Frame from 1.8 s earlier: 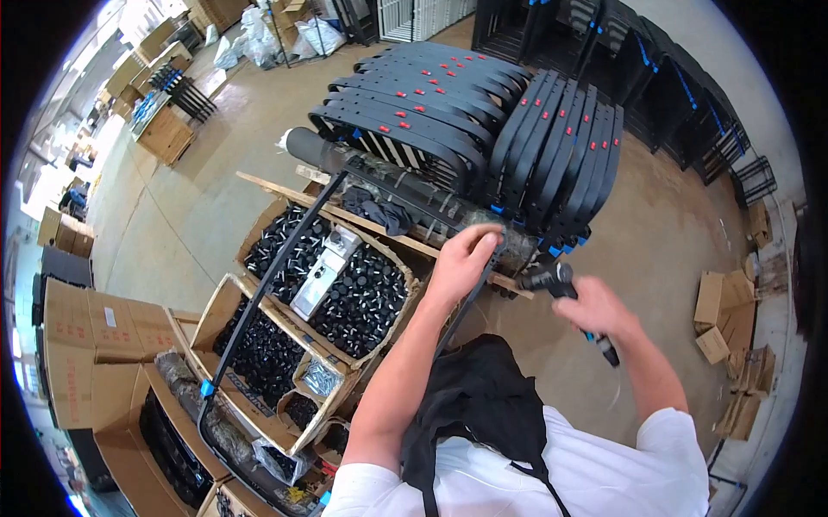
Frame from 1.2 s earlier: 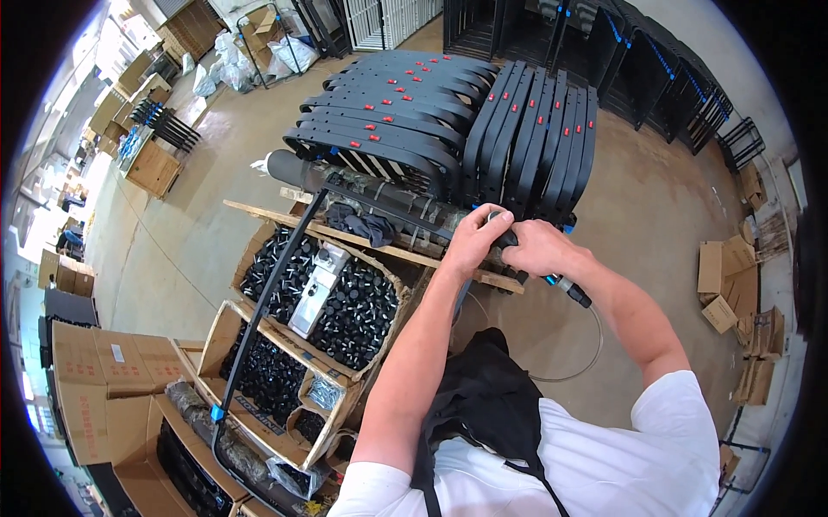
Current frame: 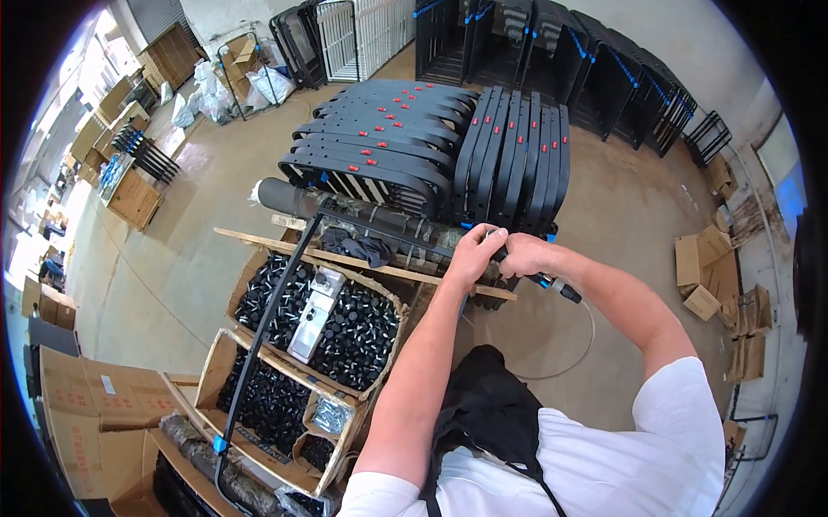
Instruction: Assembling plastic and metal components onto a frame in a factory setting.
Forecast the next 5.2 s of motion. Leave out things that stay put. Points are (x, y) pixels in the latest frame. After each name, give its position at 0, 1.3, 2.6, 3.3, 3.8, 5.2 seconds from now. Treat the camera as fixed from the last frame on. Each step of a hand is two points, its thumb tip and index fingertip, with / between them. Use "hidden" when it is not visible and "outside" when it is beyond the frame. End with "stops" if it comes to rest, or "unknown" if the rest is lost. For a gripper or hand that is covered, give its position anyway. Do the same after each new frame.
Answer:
black pneumatic drill: (510, 255) (307, 182) (322, 181) (262, 273) (226, 332) (228, 317)
left hand: (502, 231)/(504, 235) (291, 165)/(300, 168) (305, 160)/(312, 163) (243, 258)/(250, 257) (204, 317)/(214, 317) (203, 304)/(215, 302)
right hand: (508, 272)/(513, 274) (312, 189)/(322, 189) (330, 186)/(327, 188) (271, 283)/(283, 276) (235, 340)/(247, 331) (242, 324)/(239, 321)

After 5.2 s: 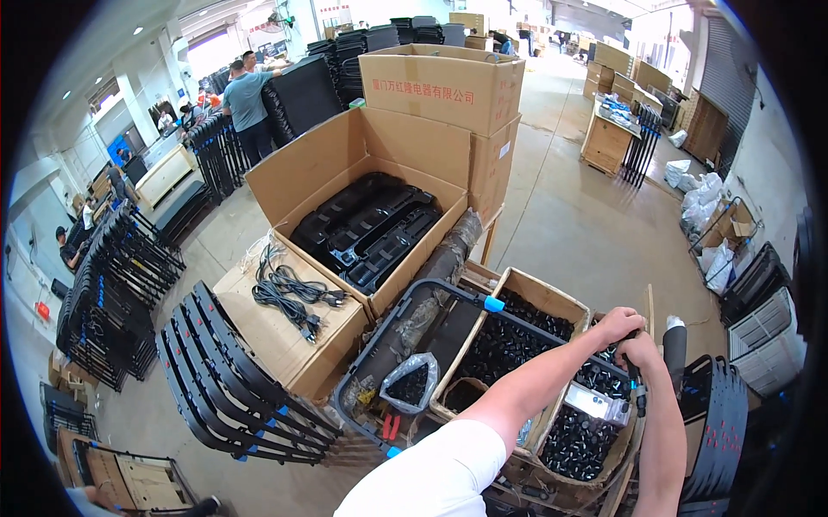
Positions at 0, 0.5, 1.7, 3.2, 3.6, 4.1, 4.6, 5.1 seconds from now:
black pneumatic drill: (627, 341) (599, 447) outside outside (524, 495) (466, 390) (462, 361) (461, 357)
left hand: (644, 320)/(640, 329) (618, 425)/(614, 431) (559, 504)/(559, 505) (550, 511)/(550, 510) (530, 478)/(527, 477) (479, 381)/(472, 391) (472, 346)/(462, 358) (473, 346)/(461, 356)
right hand: (620, 354)/(620, 350) (588, 459)/(590, 464) outside outside (507, 507)/(527, 483) (465, 422)/(480, 392) (460, 384)/(475, 357) (454, 380)/(476, 355)

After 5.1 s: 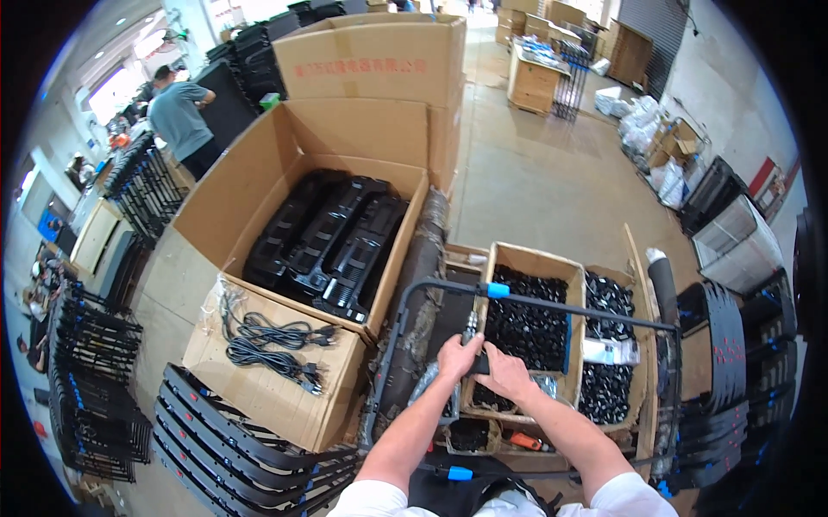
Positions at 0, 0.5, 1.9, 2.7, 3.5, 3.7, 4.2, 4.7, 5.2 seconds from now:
black pneumatic drill: (474, 352) (479, 344) (474, 354) (482, 351) (483, 343) (482, 341) (492, 344) (496, 349) (494, 368)
left hand: (482, 336)/(469, 348) (485, 330)/(465, 336) (481, 341)/(458, 347) (492, 343)/(470, 343) (494, 336)/(469, 333) (491, 332)/(466, 330) (500, 333)/(477, 327) (501, 337)/(479, 331) (503, 356)/(475, 353)
right hand: (476, 378)/(489, 345) (475, 373)/(489, 336) (475, 383)/(482, 358) (490, 382)/(499, 352) (490, 375)/(501, 345) (488, 374)/(497, 340) (494, 374)/(498, 349) (495, 379)/(499, 352) (495, 398)/(501, 372)

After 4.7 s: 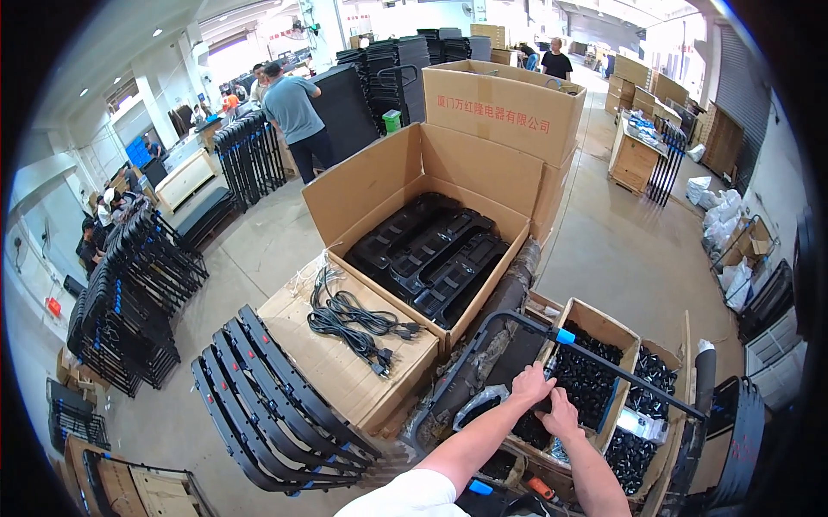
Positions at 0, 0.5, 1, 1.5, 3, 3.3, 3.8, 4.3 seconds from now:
black pneumatic drill: (546, 390) (541, 405) (508, 492) outside (443, 503) (445, 504) (441, 507) (445, 516)
left hand: (554, 381)/(536, 371) (551, 395)/(528, 389) (518, 487)/(505, 485) outside (454, 498)/(441, 494) (457, 499)/(446, 496) (452, 505)/(441, 501) (454, 513)/(442, 513)
right hand: (538, 416)/(548, 393) (533, 432)/(546, 409) outside/(518, 500) outside outside/(455, 507) outside/(448, 515) outside outside

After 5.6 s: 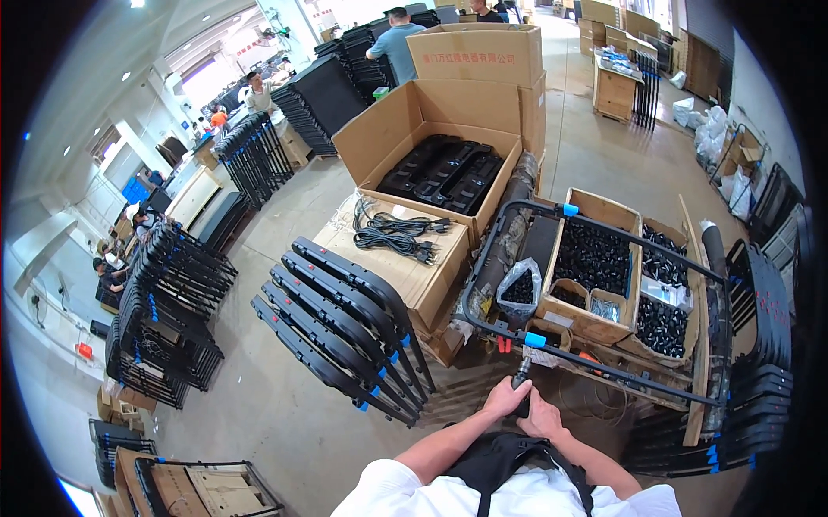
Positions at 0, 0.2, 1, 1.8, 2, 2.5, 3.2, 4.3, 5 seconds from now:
black pneumatic drill: (521, 390) (523, 386) (520, 388) (524, 417) (563, 425) (662, 394) stops
black threaded leveling foot: hidden hidden hidden hidden hidden hidden hidden (667, 347) (697, 377)
left hand: (529, 382)/(515, 387) (531, 379)/(517, 385) (529, 382)/(517, 387) (533, 412)/(521, 416) (560, 422)/(550, 422) (647, 348)/(645, 346) (639, 324)/(639, 316) (716, 273)/(713, 270) (719, 285)/(721, 281)
right hand: (519, 422)/(534, 386) (520, 420)/(536, 383) (517, 421)/(526, 399) (521, 449)/(533, 423) (550, 453)/(566, 433) (647, 414)/(662, 403) (652, 430)/(652, 426) (668, 349)/(667, 346) (695, 382)/(697, 374)

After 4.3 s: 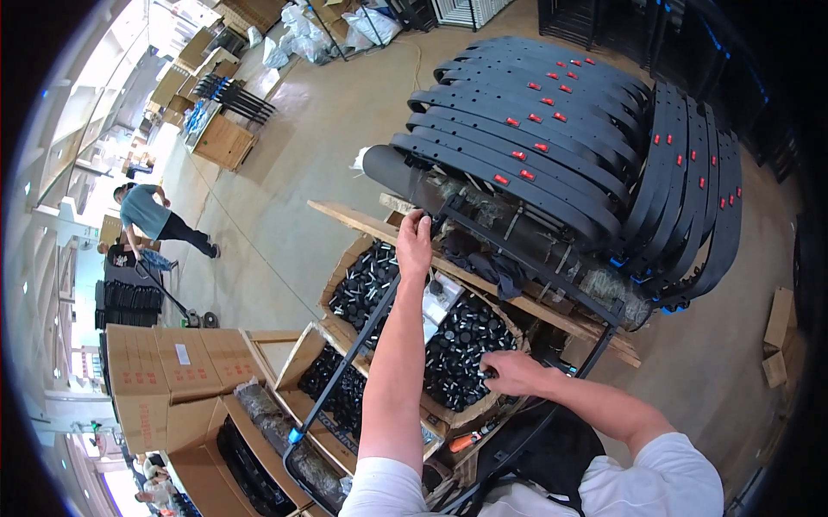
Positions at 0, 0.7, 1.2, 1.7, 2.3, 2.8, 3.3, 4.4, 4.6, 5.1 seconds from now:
black threaded leveling foot: (422, 217) (441, 215) (441, 215) (440, 211) (433, 211) (443, 210) stops
black threaded leveling foot: (489, 374) (554, 353) (572, 344) (588, 337) (605, 321) (626, 335) (621, 325) (624, 304) (631, 325) (629, 325)
left hand: (426, 218)/(420, 212) (446, 215)/(442, 203) (445, 216)/(441, 202) (438, 214)/(441, 206) (424, 211)/(426, 201) (438, 213)/(439, 201) (445, 214)/(440, 204) (448, 211)/(440, 201) (450, 210)/(445, 202) (449, 213)/(447, 202)
right hand: (491, 382)/(488, 367) (557, 363)/(550, 349) (576, 354)/(568, 341) (591, 346)/(584, 333) (605, 334)/(608, 316) (625, 346)/(624, 328) (619, 329)/(626, 320) (619, 318)/(632, 306) (633, 343)/(642, 318) (638, 338)/(642, 323)

